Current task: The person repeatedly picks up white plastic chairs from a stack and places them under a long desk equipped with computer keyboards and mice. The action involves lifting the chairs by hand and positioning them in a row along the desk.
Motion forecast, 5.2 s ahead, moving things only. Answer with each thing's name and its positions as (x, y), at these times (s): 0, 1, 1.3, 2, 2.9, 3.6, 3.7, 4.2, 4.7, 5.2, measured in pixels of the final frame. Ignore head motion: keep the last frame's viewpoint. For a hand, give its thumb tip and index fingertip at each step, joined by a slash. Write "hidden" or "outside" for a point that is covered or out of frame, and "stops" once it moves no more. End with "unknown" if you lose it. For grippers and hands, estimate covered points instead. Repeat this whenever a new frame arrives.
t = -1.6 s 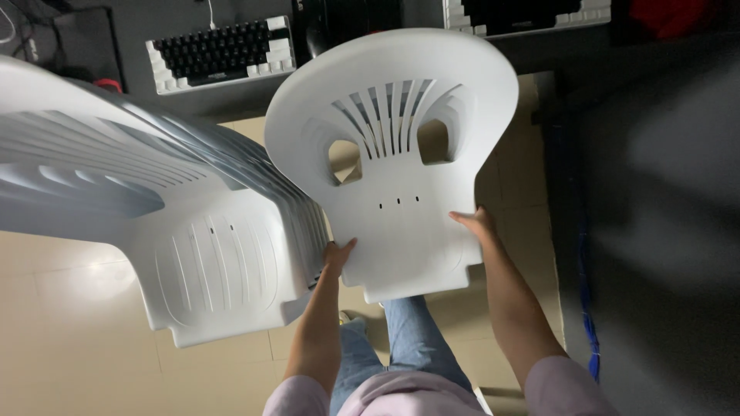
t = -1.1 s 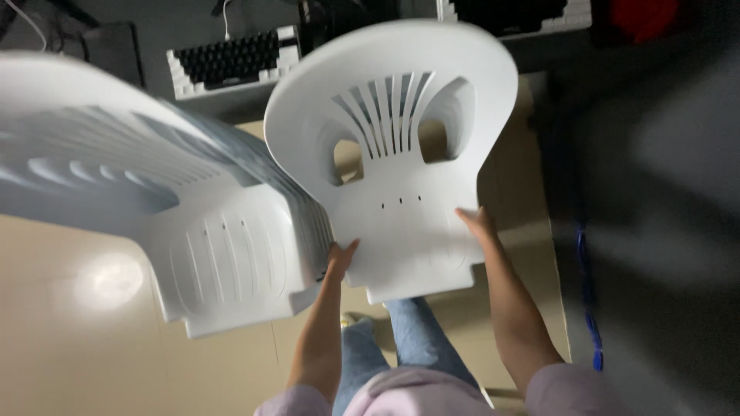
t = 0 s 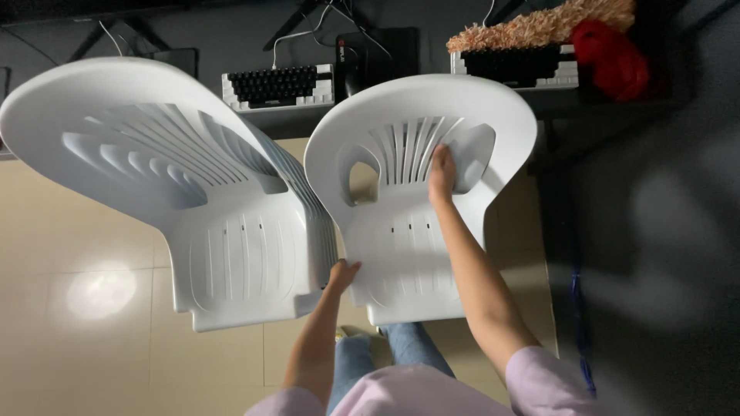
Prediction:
white plastic chair: (410, 202) (418, 305) (394, 383) outside outside outside outside outside outside outside
left hand: (362, 260)/(346, 262) (218, 391)/(291, 320) outside outside outside outside outside outside outside outside
right hand: (440, 146)/(433, 151) (468, 268)/(465, 257) (438, 345)/(440, 329) outside outside outside outside outside outside outside

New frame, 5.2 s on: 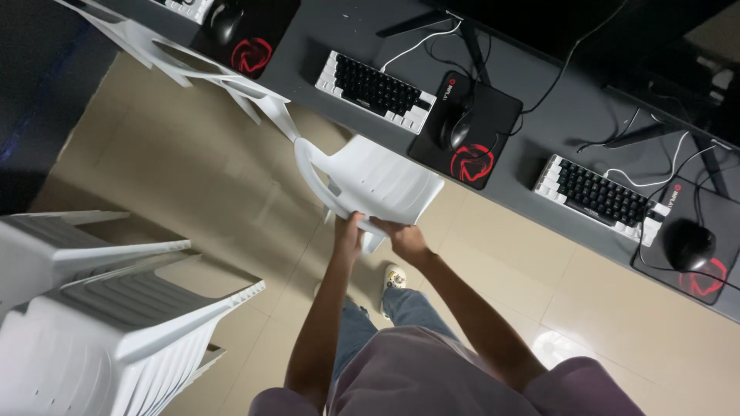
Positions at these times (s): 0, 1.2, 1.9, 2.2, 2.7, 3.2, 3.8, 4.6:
white plastic chair: (364, 191) (377, 163) (386, 155) (386, 155) (386, 155) hidden hidden hidden
white plastic chair: (58, 252) (58, 252) (58, 252) (58, 252) (58, 252) (58, 252) (58, 252) (17, 320)
left hand: (362, 215)/(356, 199) (394, 177)/(394, 167) (325, 236)/(315, 222) (261, 245)/(248, 234) (126, 269)/(116, 265) (75, 265)/(71, 270) (37, 277)/(41, 285) (73, 300)/(85, 324)
right hand: (395, 231)/(372, 217) (415, 210)/(420, 179) (325, 215)/(321, 185) (256, 228)/(241, 205) (122, 264)/(97, 252) (59, 241)/(35, 239) outside (20, 267)/(0, 262)

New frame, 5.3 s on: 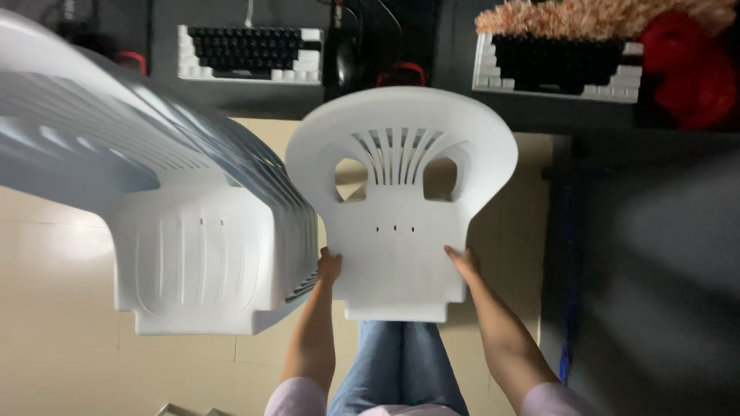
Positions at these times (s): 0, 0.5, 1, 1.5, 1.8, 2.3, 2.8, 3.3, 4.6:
white plastic chair: (397, 208) (398, 211) (395, 214) (399, 223) (394, 229) (398, 299) outside outside outside
left hand: (340, 251)/(325, 244) (344, 265)/(324, 253) (348, 155)/(324, 135) (337, 138)/(354, 149) (334, 141)/(343, 139) (315, 205)/(335, 193) (289, 388)/(297, 313) outside outside
right hand: (442, 246)/(466, 247) (449, 251)/(473, 251) (458, 247)/(462, 262) (429, 199)/(443, 178) (426, 144)/(440, 142) (465, 205)/(471, 191) (529, 401)/(582, 364) outside outside

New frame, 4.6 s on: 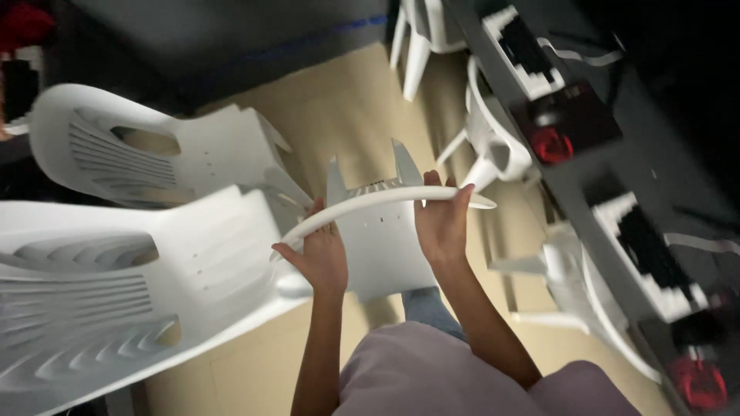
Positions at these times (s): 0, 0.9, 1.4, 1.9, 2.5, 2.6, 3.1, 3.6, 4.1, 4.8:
white plastic chair: (379, 225) outside outside outside outside outside outside outside outside outside
left hand: (272, 246)/(316, 199) outside outside outside outside outside outside outside outside outside
right hand: (474, 187)/(450, 181) outside outside outside outside outside outside outside outside outside

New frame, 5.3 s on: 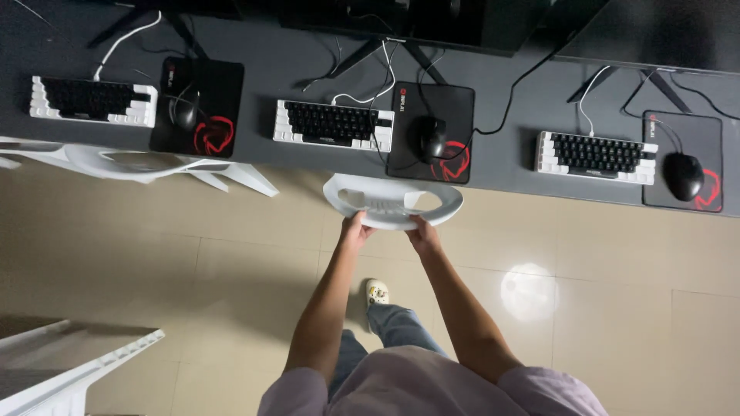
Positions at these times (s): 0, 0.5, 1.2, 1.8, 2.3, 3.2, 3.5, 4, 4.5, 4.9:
white plastic chair: (391, 201) (380, 194) (395, 174) (395, 174) hidden hidden hidden hidden hidden hidden
left hand: (365, 209)/(367, 202) (354, 192)/(359, 189) (335, 205)/(333, 195) (141, 307)/(132, 290) outside outside outside outside outside outside
right hand: (412, 215)/(412, 206) (401, 200)/(400, 193) (355, 214)/(346, 206) (147, 290)/(137, 278) outside outside outside outside outside outside

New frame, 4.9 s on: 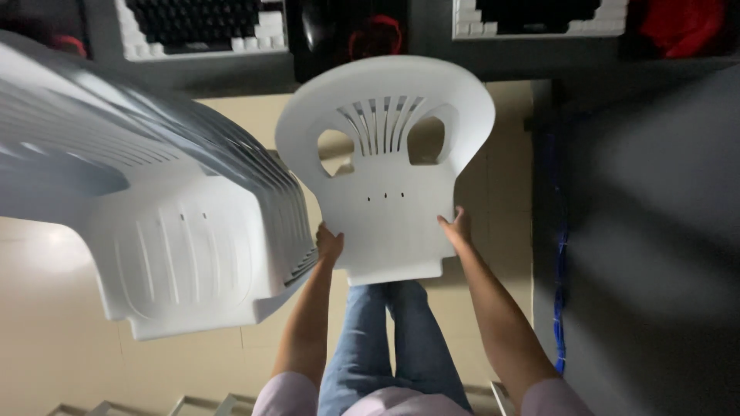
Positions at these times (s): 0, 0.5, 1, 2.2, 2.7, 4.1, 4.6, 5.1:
white plastic chair: (385, 176) (383, 174) (381, 177) (380, 177) (379, 161) (371, 271) outside outside
left hand: (343, 232)/(320, 220) (339, 219)/(319, 216) (337, 218)/(321, 224) (317, 130)/(321, 125) (308, 125)/(315, 120) (268, 251)/(280, 222) outside outside
right hand: (437, 216)/(459, 205) (429, 197)/(450, 196) (426, 191)/(441, 198) (440, 199)/(450, 206) (415, 180)/(419, 174) (458, 220)/(447, 208) outside outside

